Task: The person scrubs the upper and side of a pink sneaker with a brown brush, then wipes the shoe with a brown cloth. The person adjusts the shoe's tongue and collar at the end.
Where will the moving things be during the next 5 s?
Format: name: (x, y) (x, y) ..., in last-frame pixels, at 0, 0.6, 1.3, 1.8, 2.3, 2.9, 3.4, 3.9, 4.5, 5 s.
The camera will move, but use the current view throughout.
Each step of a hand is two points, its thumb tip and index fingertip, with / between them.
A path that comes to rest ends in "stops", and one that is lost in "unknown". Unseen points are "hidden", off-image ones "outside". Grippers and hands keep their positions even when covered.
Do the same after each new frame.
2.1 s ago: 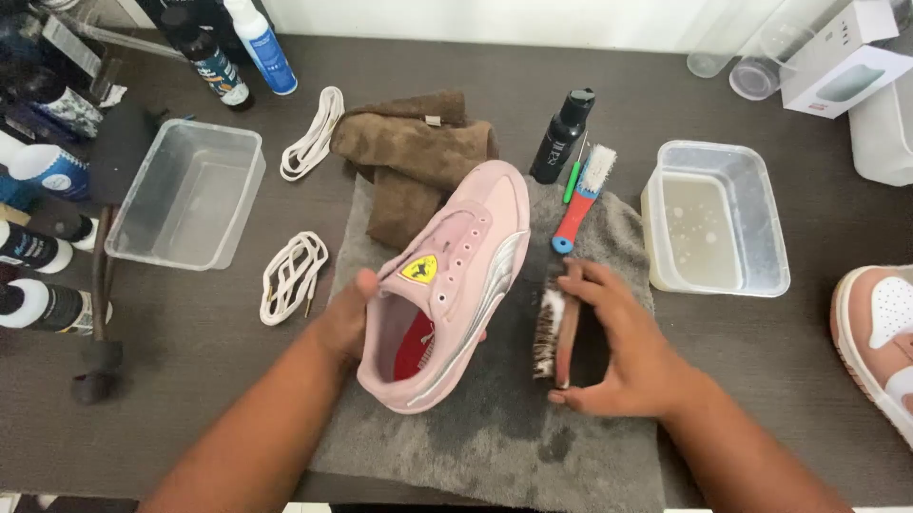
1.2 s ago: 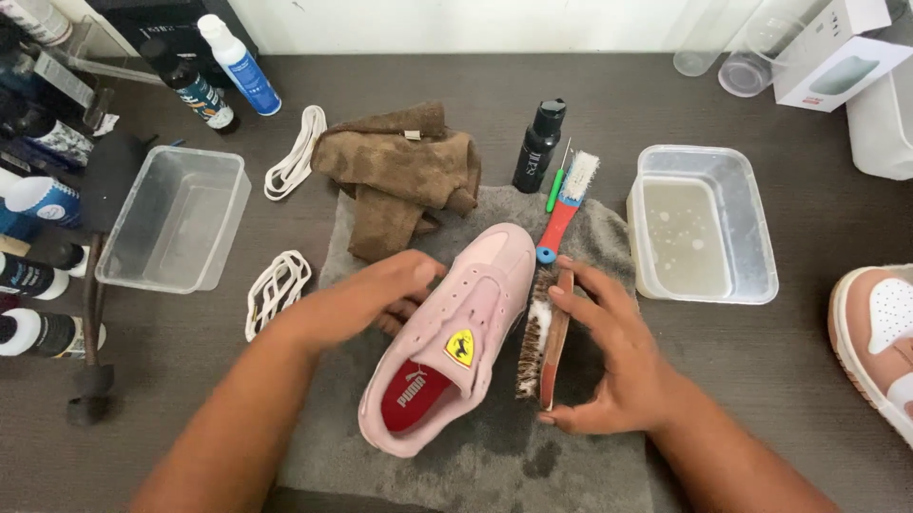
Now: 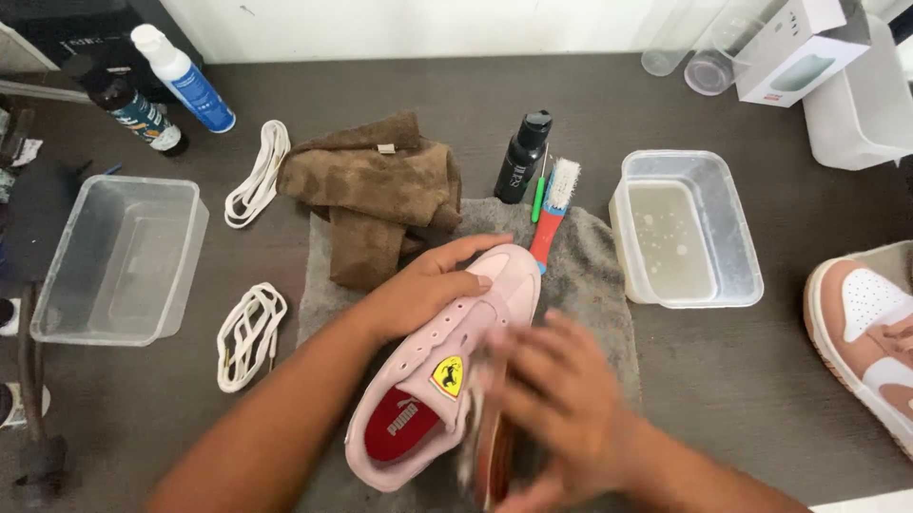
brown wooden scrub brush: (488, 427) (528, 330) (518, 336) (488, 435) (520, 329) (516, 362) (530, 327) (511, 400) (518, 383) (539, 319)
right hand: outside/(478, 381) (508, 386)/(538, 271) (509, 407)/(536, 277) outside/(482, 409) (509, 390)/(536, 279) (513, 441)/(510, 332) (510, 396)/(547, 283) (518, 479)/(497, 373) (519, 466)/(510, 355) (521, 380)/(539, 283)

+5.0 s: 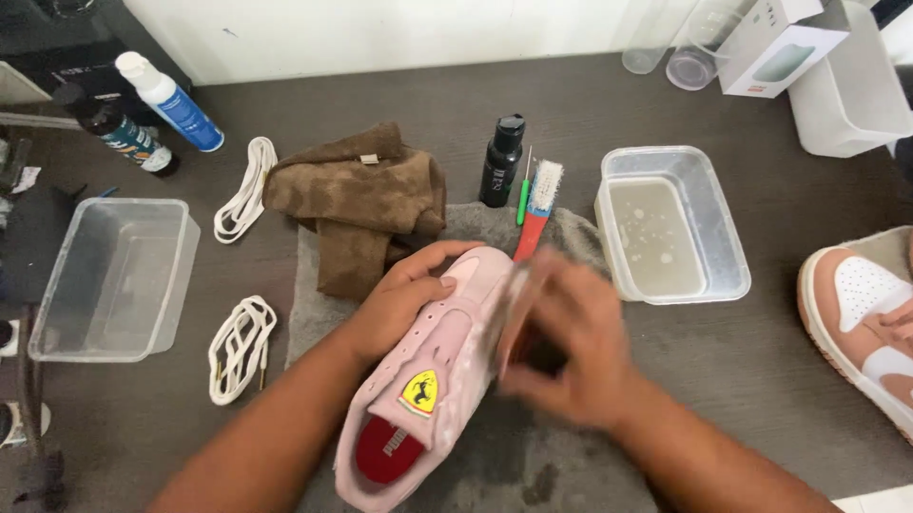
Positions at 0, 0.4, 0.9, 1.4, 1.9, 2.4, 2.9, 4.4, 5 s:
brown wooden scrub brush: (515, 322) (518, 300) (477, 412) (511, 308) (484, 363) (493, 348) (494, 317) (450, 432) (484, 342)
left hand: (450, 291)/(483, 252) (452, 287)/(481, 249) (453, 290)/(484, 253) (454, 290)/(483, 254) (451, 291)/(482, 255) (462, 274)/(481, 272) (467, 256)/(470, 282) (475, 269)/(460, 289) (470, 264)/(451, 288)
right hand: (499, 384)/(513, 286) (504, 339)/(535, 256) (485, 504)/(452, 393) (498, 359)/(516, 260) (474, 440)/(472, 332) (488, 422)/(491, 323) (480, 373)/(503, 280) outside/(433, 413) (466, 404)/(482, 307)

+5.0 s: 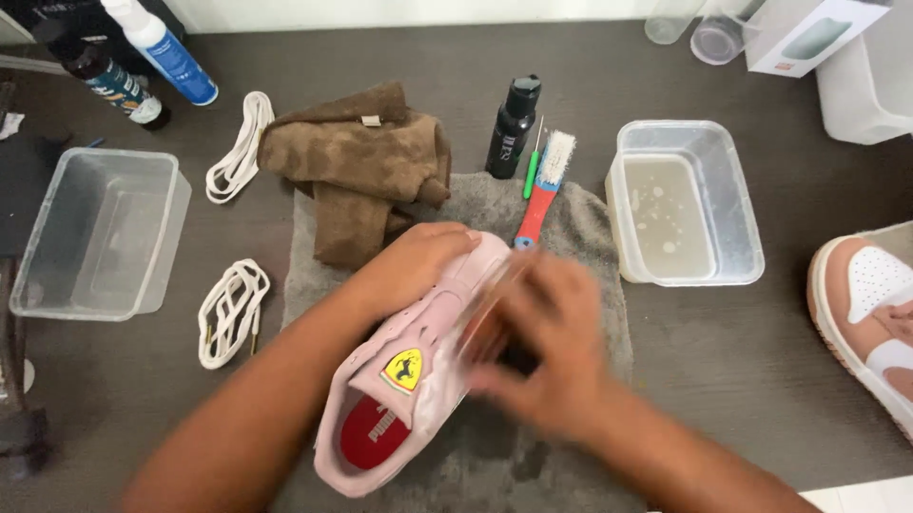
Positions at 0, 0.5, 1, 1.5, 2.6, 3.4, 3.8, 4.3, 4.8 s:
brown wooden scrub brush: (489, 318) (489, 329) (497, 305) (474, 376) (482, 360) (511, 302) (489, 350) (473, 385) (514, 295)
left hand: (476, 237)/(455, 262) (480, 241)/(460, 265) (479, 240)/(462, 267) (478, 244)/(463, 266) (456, 235)/(466, 252) (461, 237)/(477, 251) (466, 240)/(466, 268) (470, 242)/(466, 267) (471, 244)/(474, 268)
right hand: (467, 381)/(489, 282) (480, 402)/(474, 301) (475, 361)/(496, 265) (479, 466)/(462, 353) (474, 424)/(468, 355) (502, 360)/(525, 259) (473, 430)/(481, 333) (482, 465)/(467, 382) (492, 348)/(521, 256)

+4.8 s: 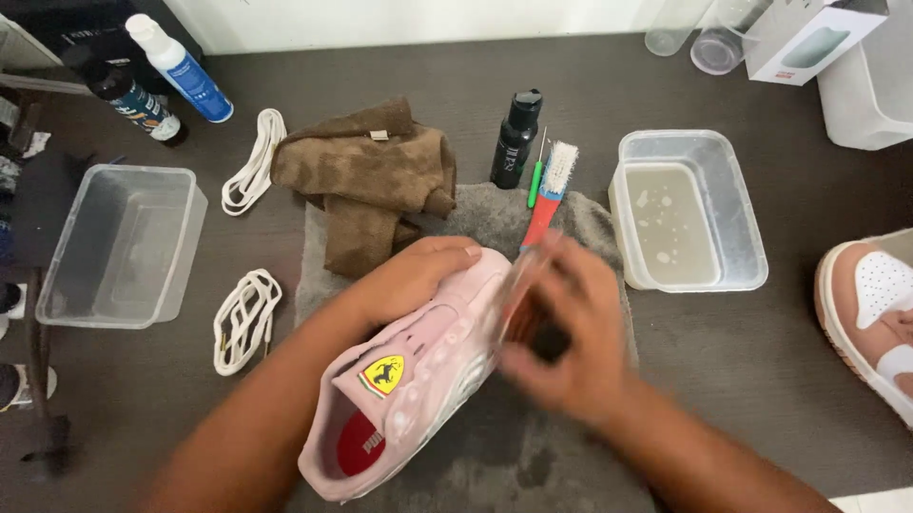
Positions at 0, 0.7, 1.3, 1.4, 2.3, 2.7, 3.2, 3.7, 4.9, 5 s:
brown wooden scrub brush: (518, 302) (519, 309) (514, 313) (517, 311) (475, 378) (506, 320) (453, 421) (489, 369) (468, 379) (463, 393)
left hand: (476, 253)/(480, 276) (471, 251)/(472, 275) (460, 258)/(474, 263) (456, 261)/(477, 254) (459, 246)/(462, 263) (460, 253)/(473, 262) (462, 256)/(471, 269) (469, 254)/(472, 280) (474, 261)/(481, 286) (475, 261)/(481, 286)
right hand: (497, 354)/(525, 265) (505, 363)/(530, 271) (490, 396)/(498, 347) (503, 370)/(529, 294) (477, 429)/(481, 352) (484, 402)/(485, 355) (474, 459)/(456, 411) (501, 428)/(492, 352) (471, 447)/(467, 342) (468, 466)/(456, 365)

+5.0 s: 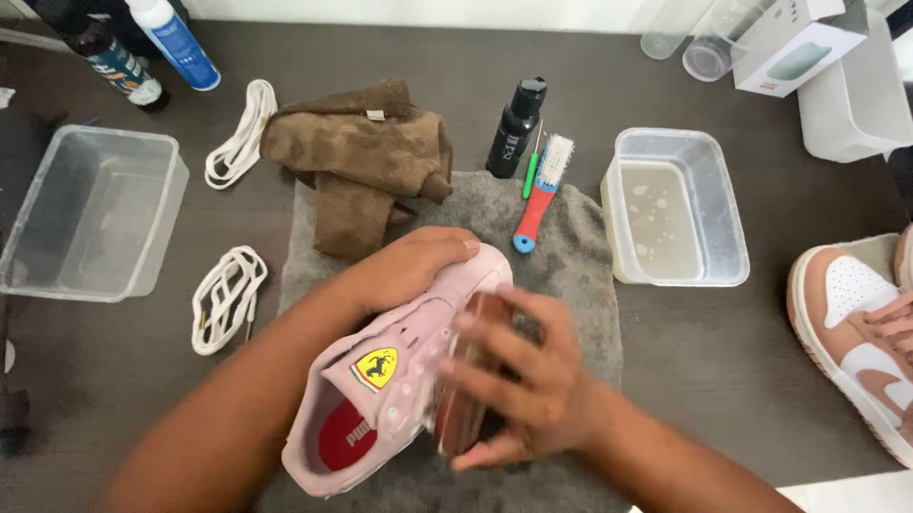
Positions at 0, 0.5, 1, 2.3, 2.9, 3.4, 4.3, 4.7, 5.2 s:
pink sneaker: (399, 368) (411, 359) (409, 360) (407, 348) (402, 353) (403, 353) (396, 357) stops
brown wooden scrub brush: (464, 375) (513, 288) (440, 410) (521, 296) (434, 411) (541, 294) (482, 396) (496, 345) (507, 337)
left hand: (474, 246)/(478, 272) (474, 237)/(464, 263) (472, 236)/(466, 260) (456, 238)/(467, 237) (457, 238)/(469, 247) (458, 243)/(466, 249) (463, 237)/(469, 259) (455, 234)/(465, 249) (462, 238)/(476, 256)
right hand: (466, 448)/(458, 347) (492, 361)/(511, 273) (451, 481)/(444, 372) (486, 358)/(522, 281) (455, 441)/(443, 431) (506, 372)/(505, 322) (481, 441)/(472, 380) (487, 404)/(491, 357) (494, 416)/(502, 324)

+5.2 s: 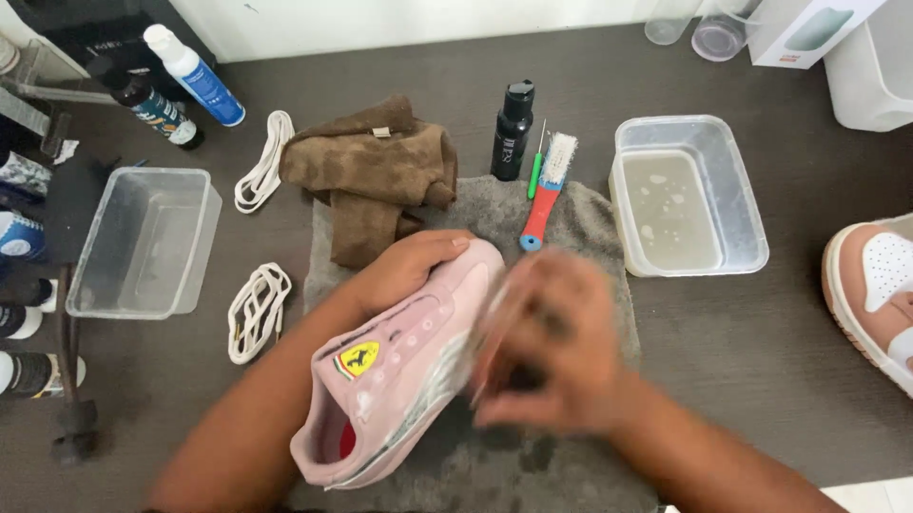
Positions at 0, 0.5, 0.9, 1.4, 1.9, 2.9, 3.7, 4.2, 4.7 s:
pink sneaker: (399, 362) (405, 363) (405, 366) (411, 366) (418, 370) (424, 365) (416, 353) stops
brown wooden scrub brush: (494, 335) (476, 398) (509, 306) (469, 351) (472, 340) (464, 390) (494, 323) (431, 417) (451, 399)
left hand: (461, 243)/(478, 260) (469, 248)/(477, 270) (471, 249)/(481, 272) (471, 246)/(480, 264) (475, 247)/(476, 268) (472, 243)/(461, 267) (449, 232)/(460, 248) (449, 232)/(468, 230) (446, 232)/(467, 234)
right hand: (485, 411)/(487, 322) (486, 456)/(465, 380) (494, 390)/(500, 300) (465, 422)/(464, 320) (471, 425)/(470, 322) (473, 459)/(460, 365) (475, 412)/(475, 350) (440, 460)/(426, 443) (462, 452)/(447, 413)

